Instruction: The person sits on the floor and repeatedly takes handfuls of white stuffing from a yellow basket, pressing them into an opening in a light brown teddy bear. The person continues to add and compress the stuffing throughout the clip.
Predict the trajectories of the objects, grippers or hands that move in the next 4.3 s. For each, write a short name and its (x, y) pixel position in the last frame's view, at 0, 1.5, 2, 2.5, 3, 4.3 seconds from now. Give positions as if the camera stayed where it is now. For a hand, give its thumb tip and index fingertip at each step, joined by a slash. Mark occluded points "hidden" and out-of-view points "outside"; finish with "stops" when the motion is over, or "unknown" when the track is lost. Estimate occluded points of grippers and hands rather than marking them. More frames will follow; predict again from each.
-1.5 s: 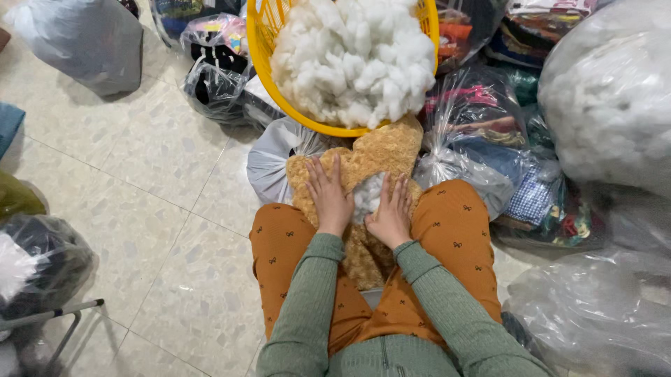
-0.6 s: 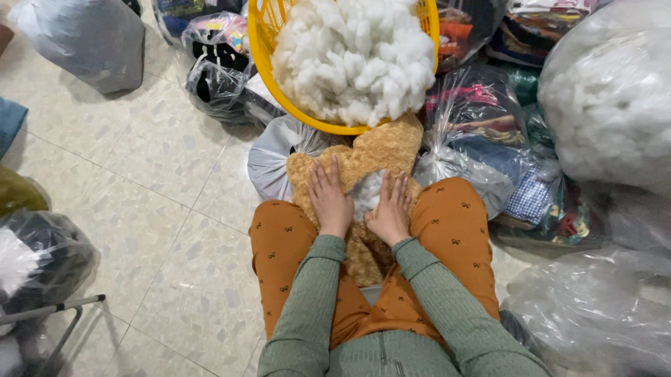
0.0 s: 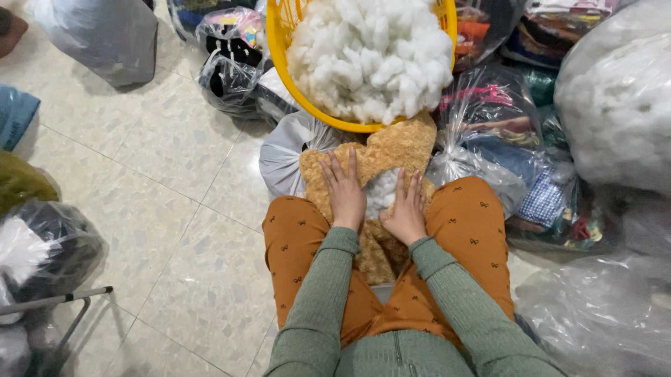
tuft of white stuffing: hidden hidden (403, 103) (391, 185) (387, 190) (390, 184)
left hand: (349, 190)/(349, 148) (383, 181)/(353, 157) (382, 185)/(351, 158) (372, 185)/(347, 159) (384, 203)/(353, 167) (371, 196)/(349, 158)
right hand: (383, 212)/(406, 168) (376, 126)/(382, 100) (390, 108)/(385, 105) (389, 192)/(389, 172) (391, 206)/(396, 177) (384, 193)/(416, 160)

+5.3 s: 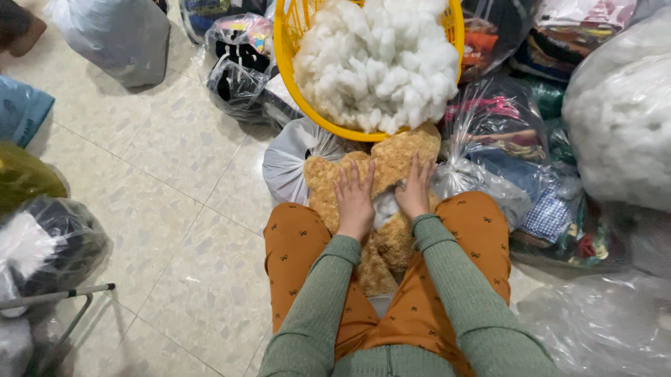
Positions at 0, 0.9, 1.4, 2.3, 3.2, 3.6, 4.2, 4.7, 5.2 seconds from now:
light brown teddy bear: (379, 202) (378, 198) (379, 197) (383, 199) (387, 193) (385, 195) (383, 199) (385, 194) (386, 189)
tuft of white stuffing: hidden hidden (394, 109) (397, 189) (397, 189) hidden hidden hidden hidden
tuft of white stuffing: hidden hidden hidden hidden hidden hidden hidden (451, 84) (449, 61)
left hand: (364, 197)/(373, 161) (374, 178)/(345, 160) (368, 175)/(341, 157) (384, 205)/(366, 174) (371, 172)/(378, 139) (386, 197)/(367, 163) (386, 196)/(366, 168) (389, 190)/(367, 164) (392, 188)/(368, 165)
right hand: (398, 188)/(419, 150) (377, 131)/(382, 111) (383, 116)/(383, 113) (394, 192)/(429, 153) (386, 203)/(426, 164) (387, 200)/(425, 164) (421, 145)/(457, 122) (436, 87)/(478, 74) (443, 64)/(449, 61)

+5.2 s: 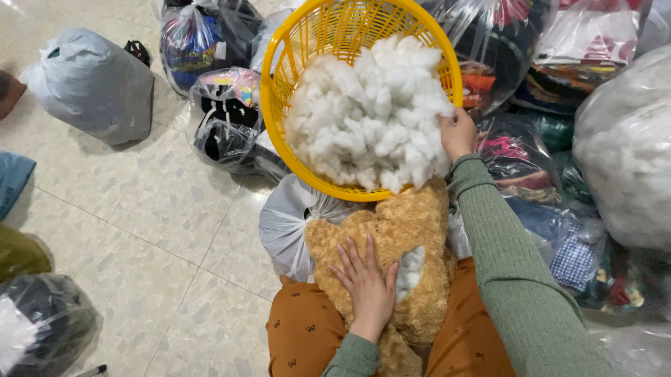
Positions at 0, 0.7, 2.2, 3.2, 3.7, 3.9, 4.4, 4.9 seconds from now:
tuft of white stuffing: (445, 111) (447, 111) (398, 254) (403, 255) hidden hidden hidden hidden
left hand: (395, 262)/(366, 236) (393, 261)/(364, 233) (370, 237)/(382, 204) (384, 251)/(379, 207) (377, 280)/(361, 238) (367, 275)/(356, 230) (362, 268)/(361, 227) (391, 285)/(354, 240)
right hand: (439, 116)/(445, 111) (442, 119)/(443, 108) (399, 263)/(429, 220) (400, 254)/(434, 218) (406, 247)/(433, 211) (403, 249)/(440, 216) (418, 250)/(433, 211) (398, 281)/(431, 233)

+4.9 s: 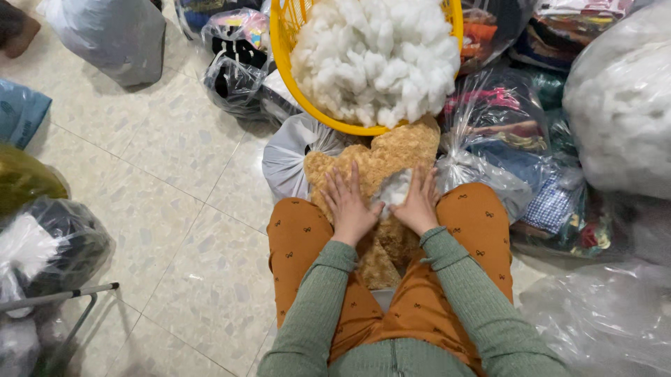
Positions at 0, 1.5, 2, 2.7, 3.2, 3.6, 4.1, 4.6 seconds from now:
left hand: (382, 205)/(351, 161) (352, 200)/(347, 156) (351, 206)/(356, 165) (355, 196)/(362, 152) (363, 179)/(368, 145) (373, 190)/(372, 157) (387, 171)/(366, 143) (384, 170)/(362, 145)
right hand: (390, 208)/(422, 164) (404, 207)/(423, 165) (399, 205)/(424, 163) (407, 204)/(426, 164) (404, 201)/(418, 161) (398, 183)/(425, 146) (424, 116)/(459, 101) (445, 80)/(448, 75)

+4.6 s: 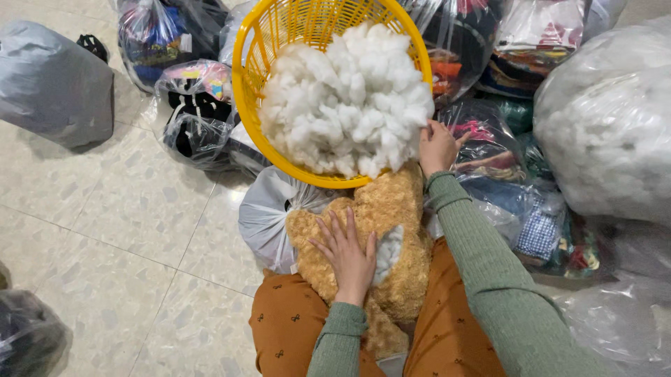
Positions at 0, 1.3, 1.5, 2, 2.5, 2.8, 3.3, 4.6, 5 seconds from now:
light brown teddy bear: (367, 251) (372, 264) (369, 259) stops
tuft of white stuffing: (423, 120) (392, 251) (387, 245) (378, 241) hidden hidden hidden hidden hidden
left hand: (374, 233)/(348, 208) (383, 273)/(385, 257) (379, 263)/(364, 240) (339, 243)/(346, 202) (373, 254)/(361, 204) (342, 230)/(348, 192) (370, 256)/(351, 215) (368, 246)/(347, 207) (383, 268)/(358, 229)
right hand: (425, 128)/(426, 123) (392, 265)/(407, 226) (382, 255)/(410, 205) (370, 243)/(415, 209) (381, 242)/(414, 213) (388, 253)/(409, 212) (378, 242)/(411, 212) (375, 243)/(412, 213) (385, 245)/(414, 213)

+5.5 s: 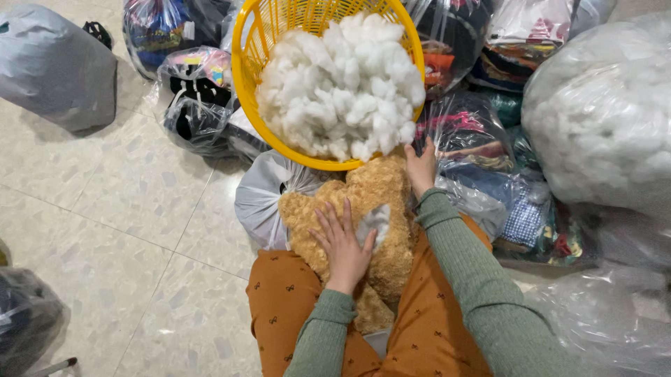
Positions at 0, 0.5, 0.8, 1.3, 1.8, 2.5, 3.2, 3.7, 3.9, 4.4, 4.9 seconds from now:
light brown teddy bear: (356, 234) (357, 226) (356, 226) (361, 233) (362, 238) (364, 230) (362, 228) (368, 241) (368, 229) (368, 226) (358, 232)
tuft of white stuffing: (406, 133) (408, 133) (411, 137) (379, 222) (378, 223) (384, 220) (378, 215) hidden hidden hidden hidden
left hand: (375, 228)/(344, 199) (375, 231)/(346, 198) (374, 229)/(344, 197) (368, 231)/(339, 198) (381, 237)/(365, 202) (374, 212)/(362, 172) (355, 200)/(363, 167) (379, 226)/(374, 184) (366, 204)/(369, 166) (380, 224)/(372, 183) (348, 216)/(351, 184)
right hand: (408, 147)/(430, 139) (408, 138)/(415, 132) (419, 138)/(418, 134) (386, 232)/(387, 220) (380, 231)/(387, 202) (376, 232)/(402, 190) (378, 221)/(406, 188) (383, 219)/(409, 189) (381, 217)/(410, 190) (387, 216)/(409, 190) (365, 223)/(382, 180)

